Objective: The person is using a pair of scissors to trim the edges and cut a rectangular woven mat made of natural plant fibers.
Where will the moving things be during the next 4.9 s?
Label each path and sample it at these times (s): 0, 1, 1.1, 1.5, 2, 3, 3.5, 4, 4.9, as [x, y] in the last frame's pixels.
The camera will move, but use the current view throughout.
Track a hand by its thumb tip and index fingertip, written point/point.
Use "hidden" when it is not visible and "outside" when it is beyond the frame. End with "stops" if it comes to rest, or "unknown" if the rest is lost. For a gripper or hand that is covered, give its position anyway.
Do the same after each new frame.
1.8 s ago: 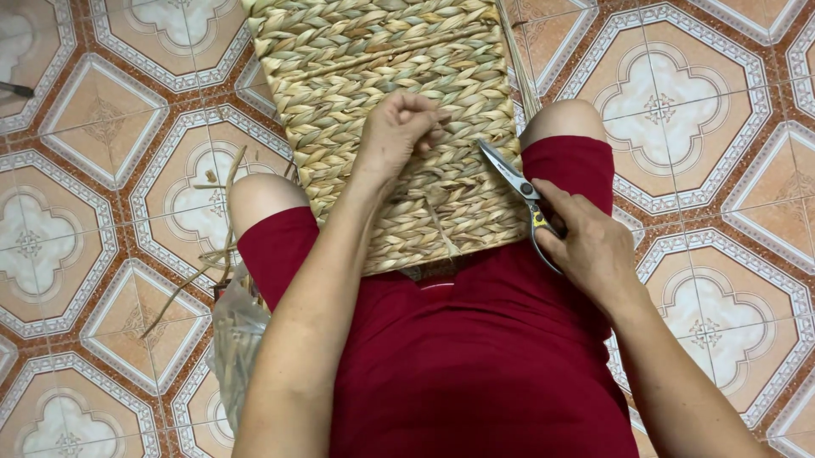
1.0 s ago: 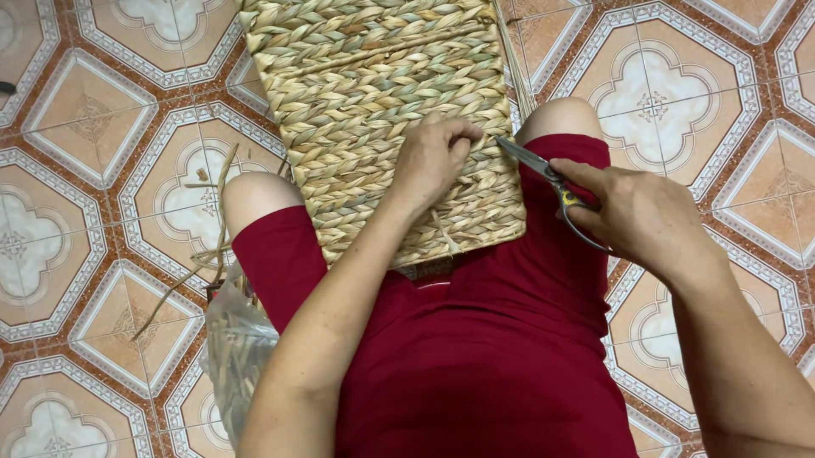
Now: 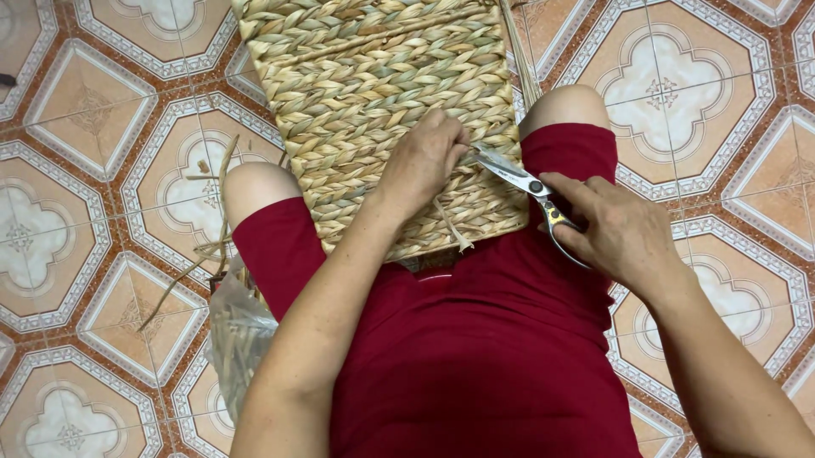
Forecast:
metal scissors: [536, 188] [525, 183] [525, 184] [522, 185] [521, 185] [499, 184] [487, 173] [471, 169] [466, 169]
rectangular woven fiber mat: [392, 114] [392, 117] [392, 117] [391, 118] [401, 122] [401, 122] [402, 126] [406, 126] [399, 130]
left hand: [467, 150]/[461, 143] [467, 144]/[457, 140] [467, 144]/[457, 140] [465, 140]/[455, 139] [403, 114]/[402, 111] [350, 117]/[354, 112] [416, 140]/[410, 130] [420, 142]/[407, 139] [373, 165]/[363, 157]
right hand: [554, 228]/[548, 174] [544, 219]/[532, 171] [545, 219]/[533, 171] [543, 221]/[531, 172] [539, 220]/[529, 172] [528, 219]/[506, 171] [509, 210]/[495, 159] [497, 204]/[479, 155] [493, 203]/[470, 155]

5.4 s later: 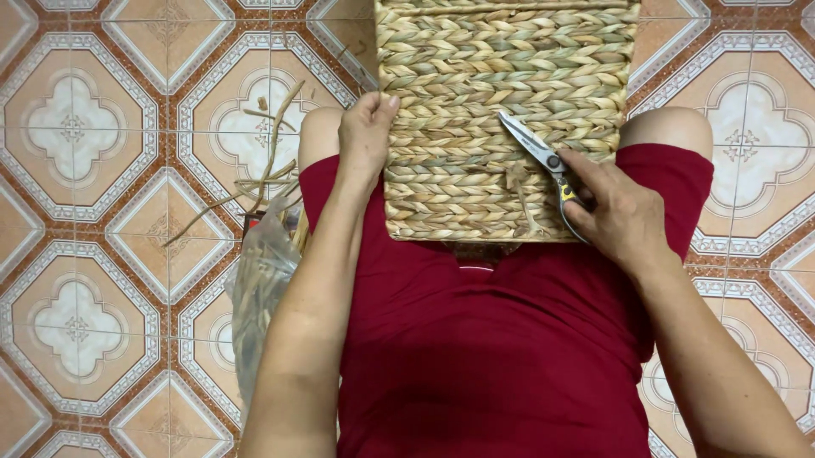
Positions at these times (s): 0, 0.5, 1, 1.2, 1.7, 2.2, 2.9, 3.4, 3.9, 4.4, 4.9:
metal scissors: [553, 163] [506, 159] [496, 145] [487, 146] [479, 152] [483, 151] [484, 160] [511, 151] [526, 148] [545, 148] [598, 204]
left hand: [395, 98]/[401, 104] [399, 102]/[394, 85] [420, 133]/[406, 92] [422, 133]/[403, 93] [396, 128]/[384, 102] [402, 119]/[400, 114] [371, 104]/[357, 83] [404, 97]/[417, 92] [406, 102]/[380, 80] [459, 100]/[451, 96] [514, 197]/[520, 157]
right hand: [567, 201]/[564, 152] [530, 195]/[514, 148] [527, 170]/[507, 124] [512, 168]/[492, 126] [504, 185]/[489, 136] [505, 186]/[488, 136] [507, 196]/[492, 150] [530, 189]/[521, 139] [541, 189]/[538, 136] [563, 188]/[559, 135] [610, 248]/[611, 195]

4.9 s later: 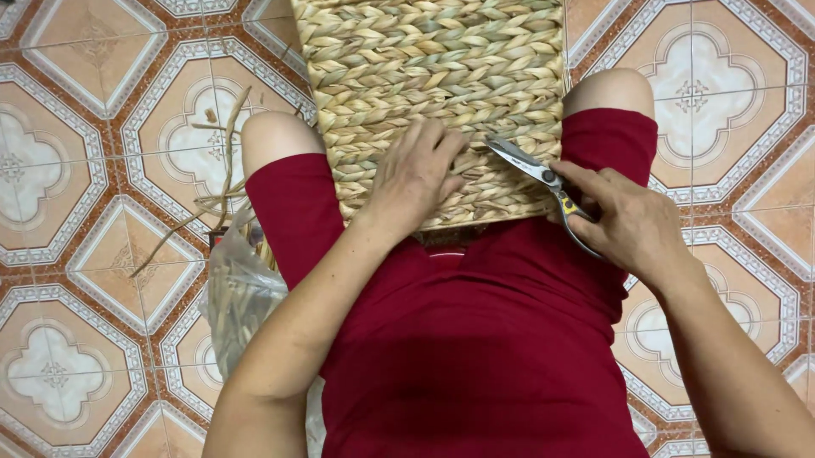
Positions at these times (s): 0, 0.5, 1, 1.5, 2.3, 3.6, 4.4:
metal scissors: [549, 177] [546, 193] [543, 191] [545, 192] [531, 195] [558, 194] [551, 191]
left hand: [465, 182]/[462, 142] [477, 157]/[464, 153] [472, 161]/[467, 151] [472, 147]/[469, 140] [454, 116]/[452, 107] [483, 151]/[472, 147] [478, 149]/[469, 146]
right hand: [567, 219]/[560, 166] [565, 229]/[554, 179] [562, 227]/[556, 180] [560, 230]/[555, 178] [550, 230]/[542, 185] [569, 232]/[567, 184] [565, 229]/[562, 181]

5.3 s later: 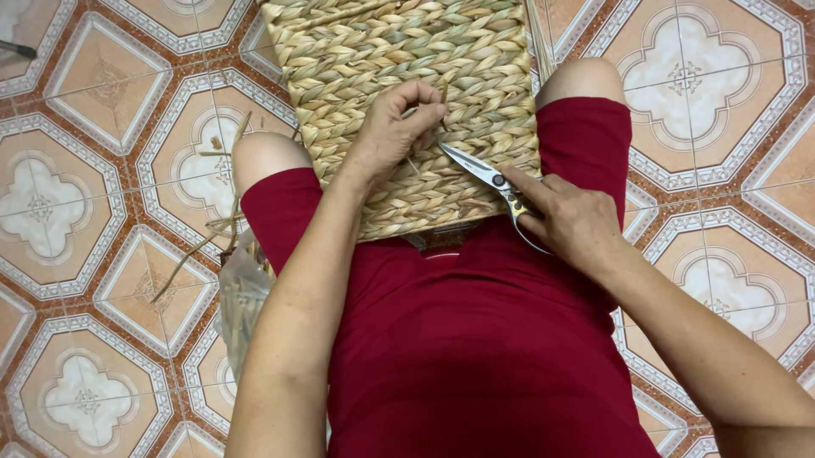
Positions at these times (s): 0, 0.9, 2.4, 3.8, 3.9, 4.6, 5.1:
metal scissors: [499, 182] [558, 189] [504, 186] [495, 179] [493, 180] [459, 175] [471, 174]
left hand: [446, 112]/[441, 116] [486, 146]/[469, 133] [416, 168]/[414, 149] [422, 164]/[409, 151] [420, 157]/[407, 148] [397, 141]/[395, 136] [362, 120]/[363, 111]
right hand: [522, 218]/[508, 169] [573, 230]/[570, 180] [528, 219]/[511, 173] [520, 212]/[500, 167] [518, 211]/[498, 166] [485, 207]/[465, 164] [496, 207]/[478, 161]

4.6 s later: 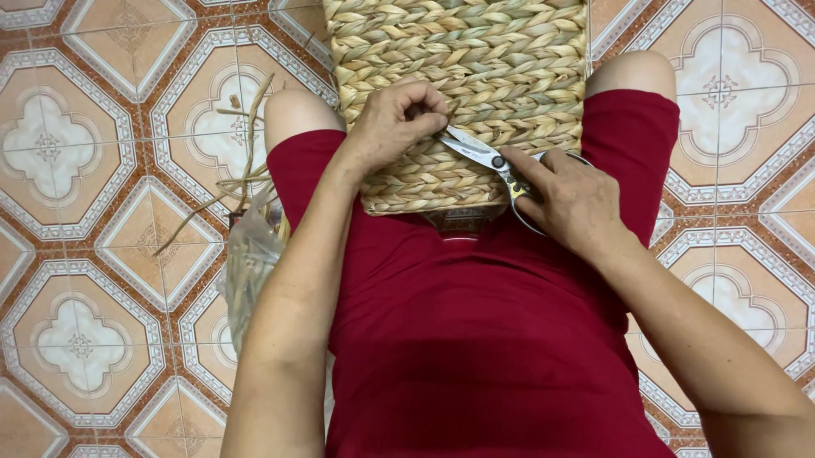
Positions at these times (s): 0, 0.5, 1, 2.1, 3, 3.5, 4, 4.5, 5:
metal scissors: [499, 163] [510, 163] [498, 164] [483, 162] [528, 149] [524, 147] [529, 152] [536, 149] [525, 154]
left hand: [441, 119]/[438, 114] [407, 92]/[409, 83] [434, 127]/[423, 125] [432, 132]/[423, 122] [392, 118]/[379, 90] [401, 124]/[378, 87] [364, 105]/[362, 90] unknown
right hand: [520, 199]/[507, 152] [530, 200]/[520, 150] [520, 199]/[504, 148] [504, 195]/[489, 146] [551, 183]/[526, 133] [552, 174]/[517, 131] [558, 184]/[527, 140] [555, 174]/[530, 134] [557, 184]/[529, 136]

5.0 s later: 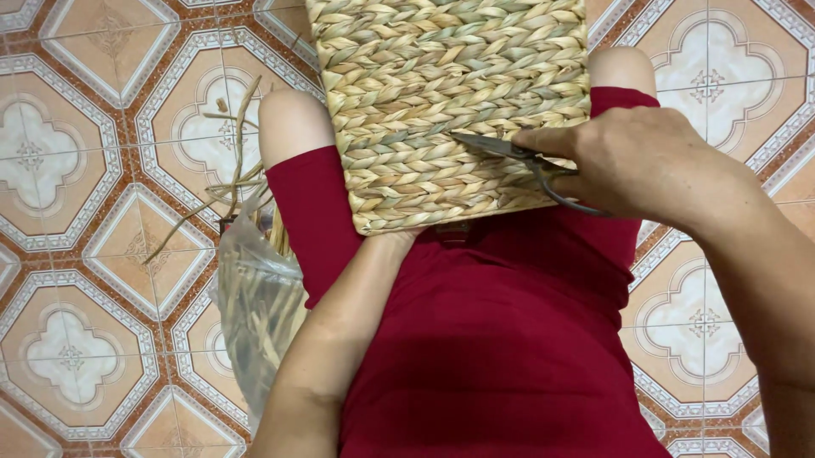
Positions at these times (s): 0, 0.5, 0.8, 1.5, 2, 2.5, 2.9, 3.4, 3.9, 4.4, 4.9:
metal scissors: [523, 154] [538, 152] [550, 171] [551, 162] [521, 157] [533, 172] [537, 174] [562, 181] [524, 183] [495, 167] [431, 194]
right hand: [556, 184]/[527, 136] [572, 182]/[535, 136] [588, 210]/[548, 155] [586, 198]/[555, 145] [556, 190]/[522, 133] [563, 213]/[543, 153] [562, 217]/[545, 156] [585, 217]/[564, 171] [525, 225]/[523, 167] [514, 207]/[500, 153] [460, 224]/[430, 180]

